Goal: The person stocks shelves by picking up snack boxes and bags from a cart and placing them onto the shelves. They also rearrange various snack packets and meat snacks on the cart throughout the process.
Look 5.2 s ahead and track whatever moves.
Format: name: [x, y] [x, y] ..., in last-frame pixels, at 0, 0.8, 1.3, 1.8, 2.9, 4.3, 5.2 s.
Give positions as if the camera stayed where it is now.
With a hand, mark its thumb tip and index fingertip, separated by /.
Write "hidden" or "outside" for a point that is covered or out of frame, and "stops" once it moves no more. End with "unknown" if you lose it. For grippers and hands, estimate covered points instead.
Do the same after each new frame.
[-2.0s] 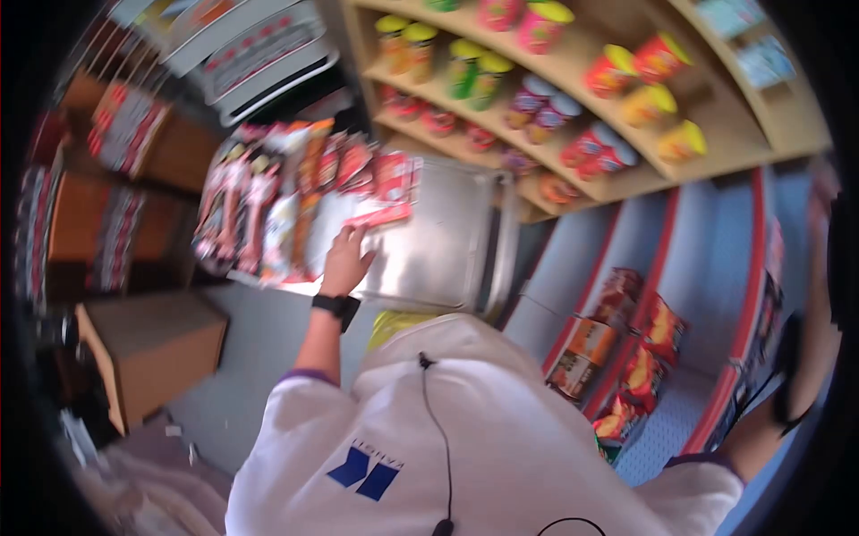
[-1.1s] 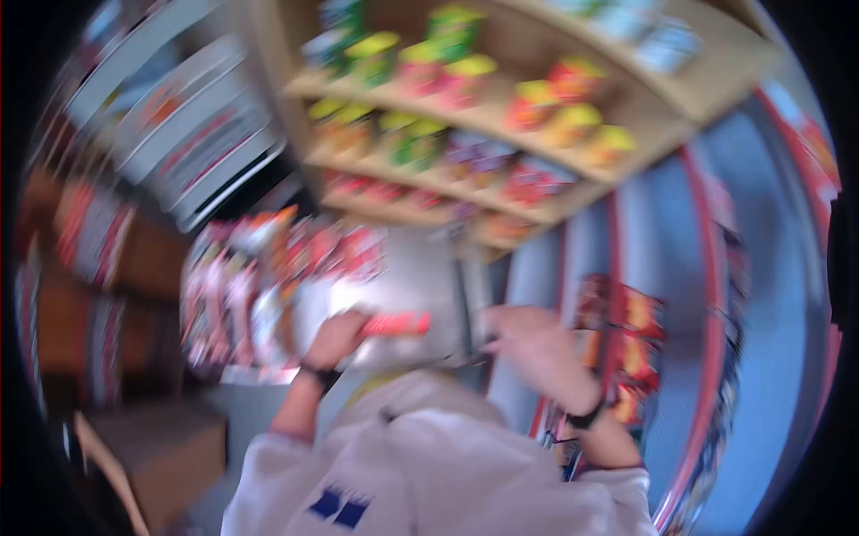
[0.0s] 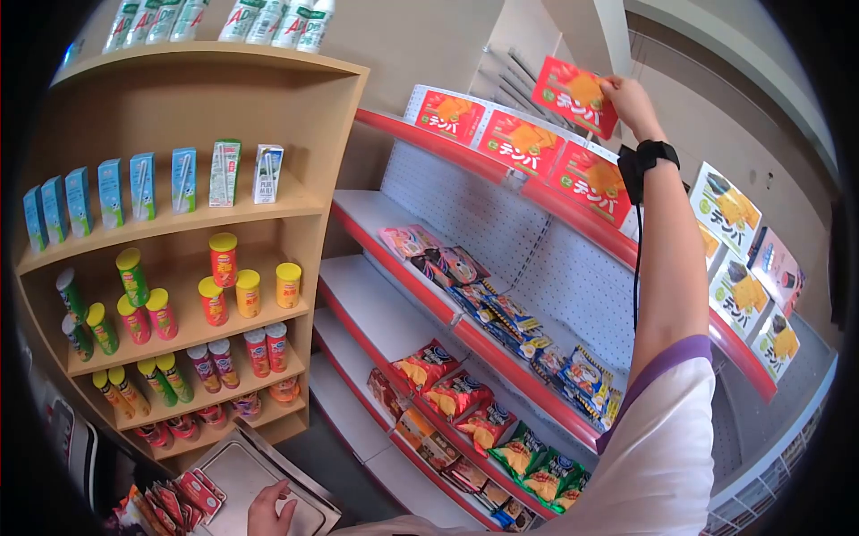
red cracker box: [576, 96] [572, 118] [573, 118] [573, 118] hidden hidden hidden
left hand: [291, 503]/[285, 484] [288, 506]/[283, 487] [280, 503]/[277, 486] [280, 497]/[277, 481] [290, 532]/[288, 515] outside unknown
right hand: [602, 81]/[603, 83] [590, 107]/[596, 105] [619, 157]/[632, 138] [623, 180]/[627, 148] outside outside outside

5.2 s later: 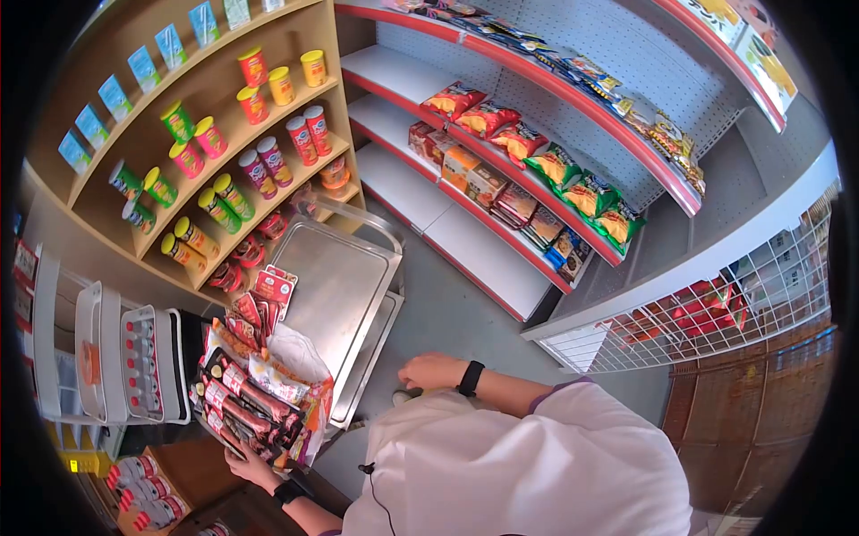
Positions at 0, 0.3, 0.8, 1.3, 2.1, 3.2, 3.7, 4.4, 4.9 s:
bunch of long black sausage packets: [244, 409] [244, 409] [244, 409] [244, 409] [244, 407] [244, 407] [238, 403] [245, 414] [227, 407]
left hand: [239, 441]/[225, 448] [251, 445]/[237, 453] [278, 461]/[259, 469] [266, 466]/[247, 481] [244, 444]/[235, 453] [241, 429]/[238, 440] [238, 432]/[242, 430] [248, 440]/[246, 439] [244, 445]/[224, 438]
right hand: [411, 388]/[412, 383] [419, 380]/[419, 375] [443, 371]/[435, 365] [416, 368]/[409, 361] [274, 407]/[274, 395] [263, 429]/[264, 394] [255, 432]/[254, 406] [256, 435]/[257, 425] [255, 437]/[241, 412]

